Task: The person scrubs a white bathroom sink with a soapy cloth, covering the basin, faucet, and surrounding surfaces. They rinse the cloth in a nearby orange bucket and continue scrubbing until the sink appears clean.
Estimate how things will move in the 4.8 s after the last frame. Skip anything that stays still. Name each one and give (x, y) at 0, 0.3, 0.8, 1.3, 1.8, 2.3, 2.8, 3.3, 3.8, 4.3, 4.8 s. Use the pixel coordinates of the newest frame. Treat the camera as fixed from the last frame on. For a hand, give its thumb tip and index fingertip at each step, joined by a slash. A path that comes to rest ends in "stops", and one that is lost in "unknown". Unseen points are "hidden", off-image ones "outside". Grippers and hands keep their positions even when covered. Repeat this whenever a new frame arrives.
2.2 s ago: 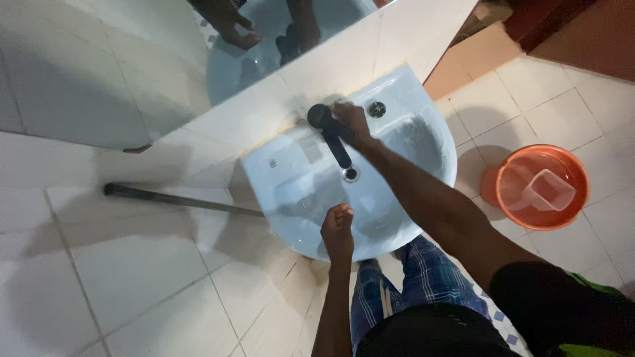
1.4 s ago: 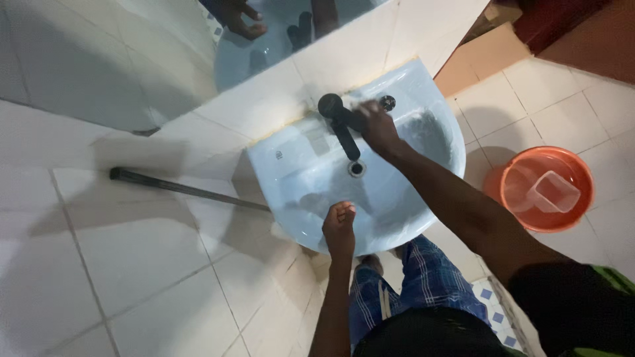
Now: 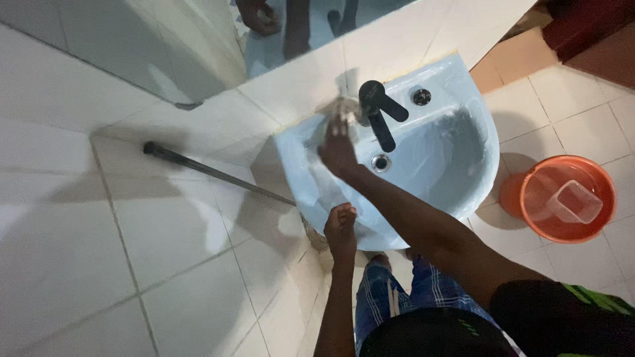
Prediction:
white soapy cloth: (340, 112) (338, 117) (334, 127) (329, 126) (298, 140) (349, 120) (344, 124) (388, 112) (373, 131) (302, 141) (365, 158)
left hand: (353, 210)/(351, 207) (349, 208)/(345, 205) (348, 208)/(344, 208) (336, 211)/(334, 207) (330, 213)/(329, 210) (338, 210)/(337, 207) (348, 210)/(344, 207) (354, 208)/(353, 206) (343, 205)/(341, 202) (329, 210)/(329, 210) (323, 214)/(326, 212)
right hand: (322, 145)/(332, 118) (321, 149)/(326, 118) (323, 162)/(326, 150) (323, 162)/(322, 149) (301, 169)/(292, 152) (336, 153)/(339, 134) (348, 152)/(335, 133) (384, 132)/(385, 122) (376, 158)/(368, 137) (305, 171)/(290, 153) (349, 181)/(355, 159)

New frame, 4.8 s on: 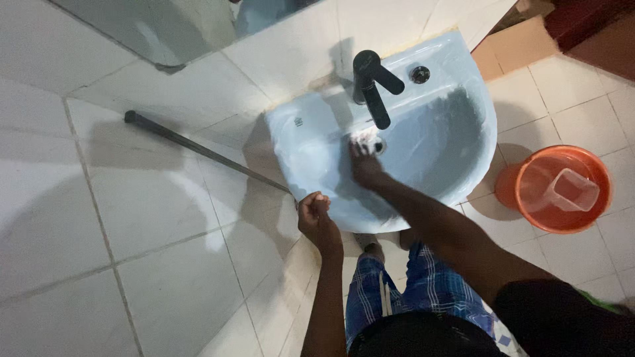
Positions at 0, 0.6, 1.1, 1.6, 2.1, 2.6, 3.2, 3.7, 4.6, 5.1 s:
white soapy cloth: (363, 142) (422, 112) (397, 127) (429, 105) (416, 112) (396, 128) (402, 76) (377, 122) (346, 143) (406, 119)
left hand: (319, 197)/(321, 195) (358, 183)/(359, 181) (365, 183)/(366, 182) (362, 184)/(361, 184) (365, 181)/(365, 181) (364, 176)/(365, 175) (351, 184)/(351, 184) (345, 182)/(346, 181) (341, 191)/(341, 191) (331, 195)/(333, 194)
right hand: (345, 165)/(352, 142) (425, 132)/(421, 126) (397, 114)/(404, 112) (419, 107)/(426, 106) (413, 110)/(420, 108) (397, 123)/(402, 123) (389, 76)/(392, 81) (383, 120)/(378, 123) (353, 134)/(354, 135) (397, 126)/(403, 119)

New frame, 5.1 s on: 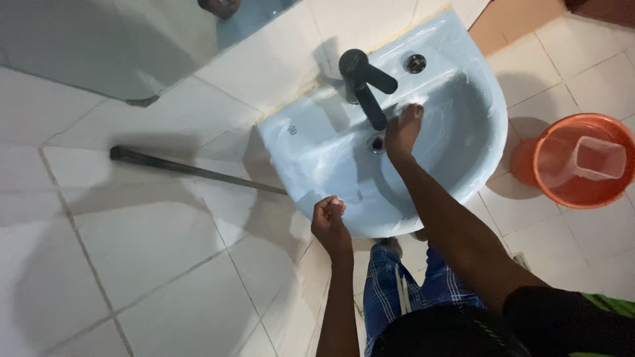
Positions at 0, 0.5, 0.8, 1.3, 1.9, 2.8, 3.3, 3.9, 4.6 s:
white soapy cloth: (407, 112) (363, 148) (415, 148) (406, 166) (460, 22) (459, 66) (456, 102) (419, 181) (434, 123)
left hand: (335, 201)/(337, 199) (346, 194)/(347, 193) (358, 189)/(359, 187) (379, 183)/(378, 181) (390, 175)/(390, 174) (414, 150)/(414, 148) (426, 155)/(427, 153) (425, 163)/(424, 161) (418, 170)/(417, 171)
right hand: (398, 120)/(403, 113) (385, 151)/(386, 152) (432, 159)/(427, 149) (417, 163)/(415, 159) (451, 38)/(449, 34) (446, 104)/(446, 79) (453, 145)/(450, 119) (431, 183)/(430, 183) (433, 121)/(439, 112)

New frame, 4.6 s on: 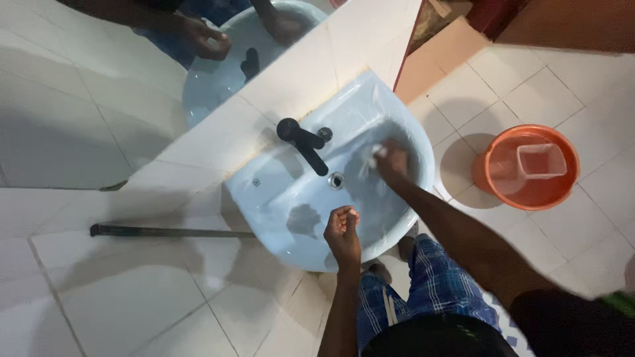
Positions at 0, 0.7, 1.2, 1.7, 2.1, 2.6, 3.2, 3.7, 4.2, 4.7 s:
white soapy cloth: (375, 158) (369, 142) (379, 120) (378, 123) (378, 118) (365, 133) (359, 134) (363, 132) (364, 127) (353, 93)
left hand: (351, 210)/(353, 209) (350, 198)/(351, 199) (367, 168)/(366, 163) (368, 163)/(368, 161) (374, 160)/(374, 160) (367, 160)/(367, 158) (365, 158)/(366, 156) (360, 156)/(364, 154) (353, 161)/(357, 158) (350, 162)/(354, 159)
right hand: (373, 156)/(377, 147) (372, 137)/(373, 137) (372, 127)/(372, 128) (376, 126)/(376, 126) (373, 122)/(373, 123) (370, 126)/(369, 127) (365, 130)/(365, 132) (366, 127)/(366, 128) (369, 124)/(368, 126) (351, 113)/(346, 110)

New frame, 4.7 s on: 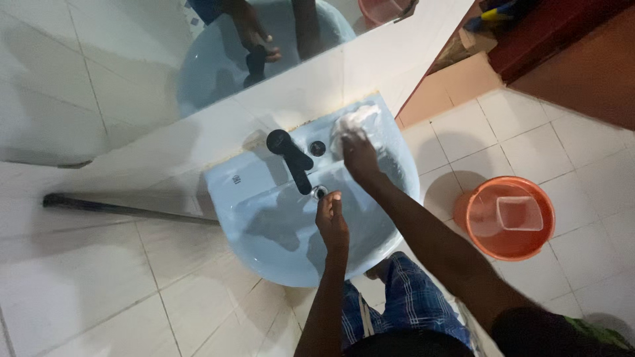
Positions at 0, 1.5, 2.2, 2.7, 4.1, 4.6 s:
white soapy cloth: (352, 126) (363, 111) (366, 122) (359, 145) (310, 199) (349, 166)
left hand: (336, 197)/(339, 194) (335, 194)/(337, 191) (348, 192)/(347, 190) (356, 207)/(356, 203) (294, 250)/(300, 247) (317, 234)/(321, 231)
right hand: (346, 145)/(342, 140) (354, 132)/(356, 115) (375, 142)/(365, 127) (364, 163)/(355, 151) (309, 199)/(315, 195) (348, 175)/(348, 158)

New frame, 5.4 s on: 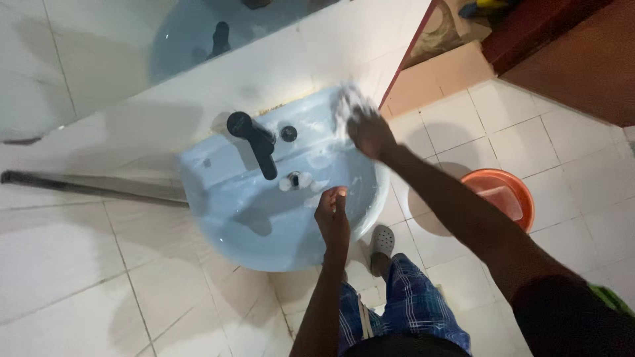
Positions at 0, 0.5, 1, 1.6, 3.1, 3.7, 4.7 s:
white soapy cloth: (352, 108) (356, 114) (356, 118) (371, 150) (365, 190) (364, 209) (307, 246)
left hand: (340, 193)/(342, 190) (342, 199)/(341, 195) (344, 199)/(344, 197) (346, 203)/(346, 202) (352, 232)/(352, 227) (306, 273)/(310, 265) (250, 297)/(256, 287)
right hand: (350, 135)/(353, 127) (349, 134)/(351, 116) (351, 142)/(354, 133) (361, 168)/(362, 143) (367, 194)/(366, 185) (358, 231)/(359, 228) (315, 255)/(302, 254)

